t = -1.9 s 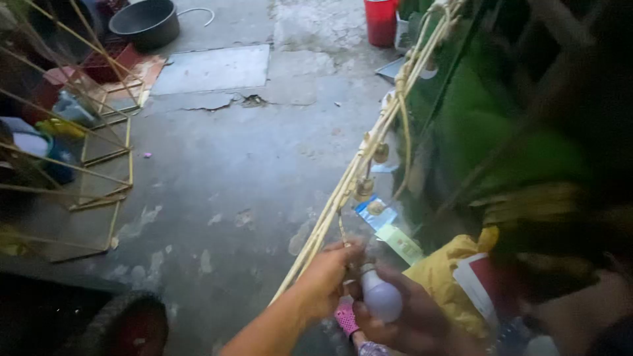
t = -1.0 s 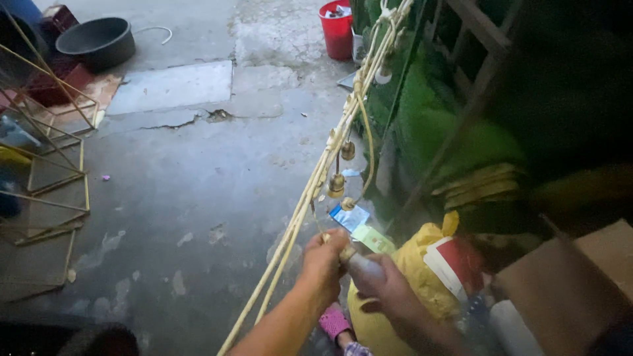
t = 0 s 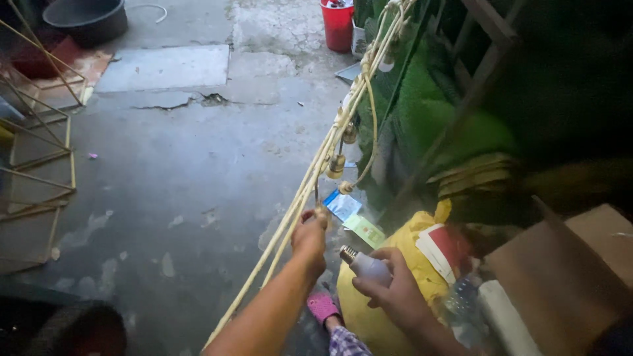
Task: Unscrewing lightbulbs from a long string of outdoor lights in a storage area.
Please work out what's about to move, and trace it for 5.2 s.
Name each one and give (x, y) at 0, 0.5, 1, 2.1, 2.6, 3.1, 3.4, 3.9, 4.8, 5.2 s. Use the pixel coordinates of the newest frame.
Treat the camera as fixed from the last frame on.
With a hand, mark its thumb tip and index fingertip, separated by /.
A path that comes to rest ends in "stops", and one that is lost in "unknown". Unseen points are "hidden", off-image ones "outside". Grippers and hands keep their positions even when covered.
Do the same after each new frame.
white light bulb: (370, 268) (373, 246) (337, 226) outside outside hidden hidden hidden outside outside
left hand: (323, 223)/(315, 216) (346, 220)/(336, 212) (318, 213)/(312, 210) outside unknown
right hand: (356, 281)/(372, 257) (378, 240)/(365, 241) (332, 238)/(330, 220) outside unknown

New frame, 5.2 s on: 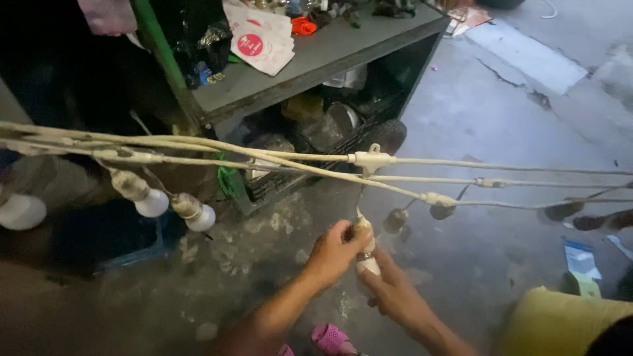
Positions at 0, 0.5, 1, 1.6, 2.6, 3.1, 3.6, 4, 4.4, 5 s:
white light bulb: (368, 268) (384, 266) (388, 266) (388, 263) (380, 254) hidden hidden hidden hidden hidden
left hand: (368, 232)/(363, 232) (367, 230)/(372, 234) (365, 221)/(368, 224) (368, 225)/(372, 226) (329, 251)/(328, 239) (137, 335)/(148, 332) outside outside outside outside
right hand: (360, 270)/(361, 254) (383, 262)/(385, 263) (404, 259)/(388, 268) (408, 250)/(380, 267) (370, 247)/(376, 232) (353, 236)/(371, 221) (256, 270)/(260, 259) outside outside outside

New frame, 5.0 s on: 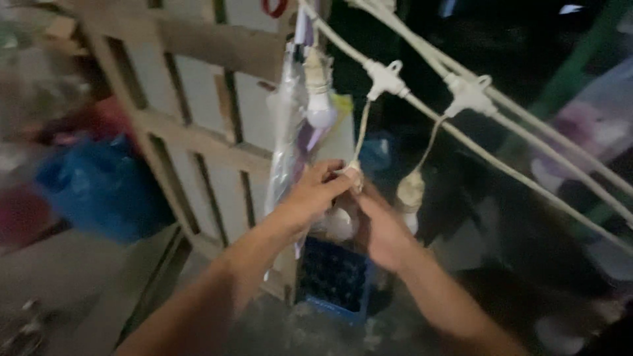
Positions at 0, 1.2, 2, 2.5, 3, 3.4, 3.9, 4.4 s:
white light bulb: (339, 220) (384, 239) (399, 249) (415, 255) outside outside outside outside
left hand: (350, 175)/(347, 164) (393, 181)/(408, 184) (405, 191)/(418, 186) (400, 186)/(408, 179) (371, 195)/(371, 197) outside outside unknown
right hand: (360, 184)/(349, 176) (403, 206)/(367, 222) (427, 231)/(386, 233) (403, 248)/(419, 240) outside/(551, 348) outside outside unknown

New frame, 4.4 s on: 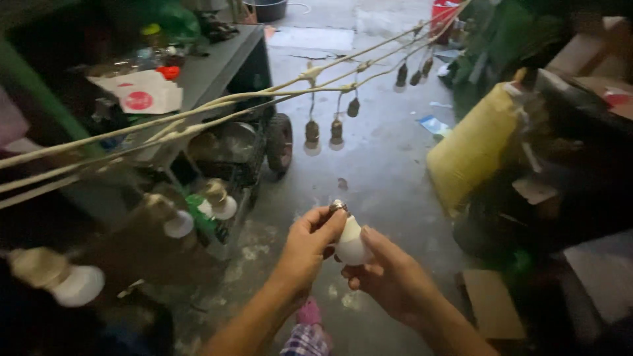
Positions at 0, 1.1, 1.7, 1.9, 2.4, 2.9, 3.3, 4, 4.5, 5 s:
white light bulb: (351, 241) (426, 137) (464, 126) (486, 121) (523, 57) (514, 36) (478, 52) (469, 33) (469, 25) (464, 33)
left hand: (341, 213)/(348, 215) (424, 118)/(424, 126) (461, 110)/(458, 117) (483, 105)/(480, 112) (520, 41)/(518, 48) (510, 20)/(510, 31) (474, 38)/(475, 49) (455, 33)/(454, 40) (434, 34)/(412, 36) (436, 26)/(438, 33)
right hand: (370, 231)/(348, 238) (435, 125)/(422, 134) (469, 118)/(455, 127) (491, 113)/(478, 121) (536, 53)/(517, 58) (530, 27)/(508, 36) (485, 44)/(472, 53) (472, 27)/(466, 35) (473, 20)/(466, 28) (463, 28)/(460, 35)

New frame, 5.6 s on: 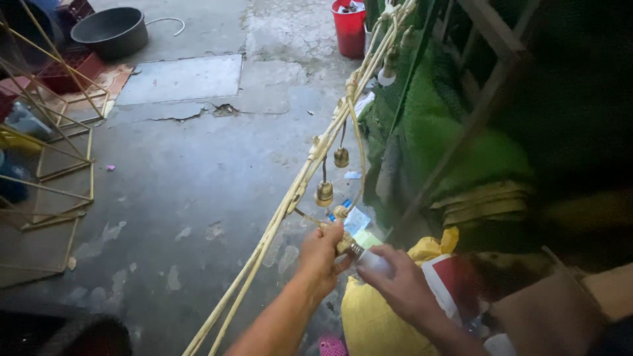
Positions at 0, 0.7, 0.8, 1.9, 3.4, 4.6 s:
left hand: (338, 223)/(341, 229) (341, 229)/(349, 234) (340, 229)/(347, 234) (342, 226)/(345, 236) (339, 227)/(338, 226) (348, 221)/(352, 216)
right hand: (361, 274)/(371, 254) (361, 261)/(360, 272) (356, 263)/(362, 263) (352, 270)/(364, 261) (373, 239)/(359, 257) (384, 229)/(372, 258)

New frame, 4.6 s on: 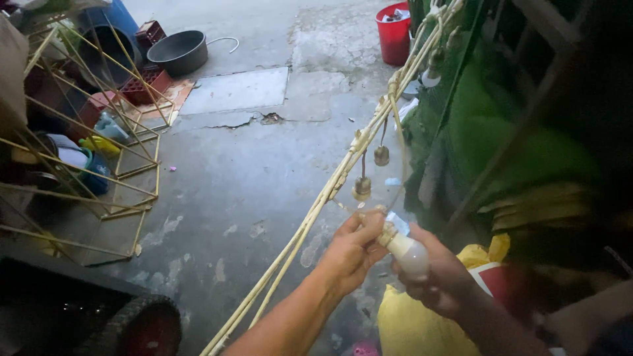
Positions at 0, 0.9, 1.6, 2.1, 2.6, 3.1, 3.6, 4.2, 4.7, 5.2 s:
white light bulb: (408, 254) (401, 253) (387, 265) (375, 248) (378, 234) (312, 303) hidden hidden hidden hidden
left hand: (377, 218)/(381, 213) (374, 219)/(374, 212) (367, 227)/(367, 220) (328, 320)/(333, 319) outside outside outside outside outside unknown
right hand: (414, 228)/(400, 256) (416, 232)/(390, 250) (388, 245)/(373, 255) (364, 257)/(360, 243) (373, 250)/(374, 232) (351, 331)/(353, 332) outside outside unknown

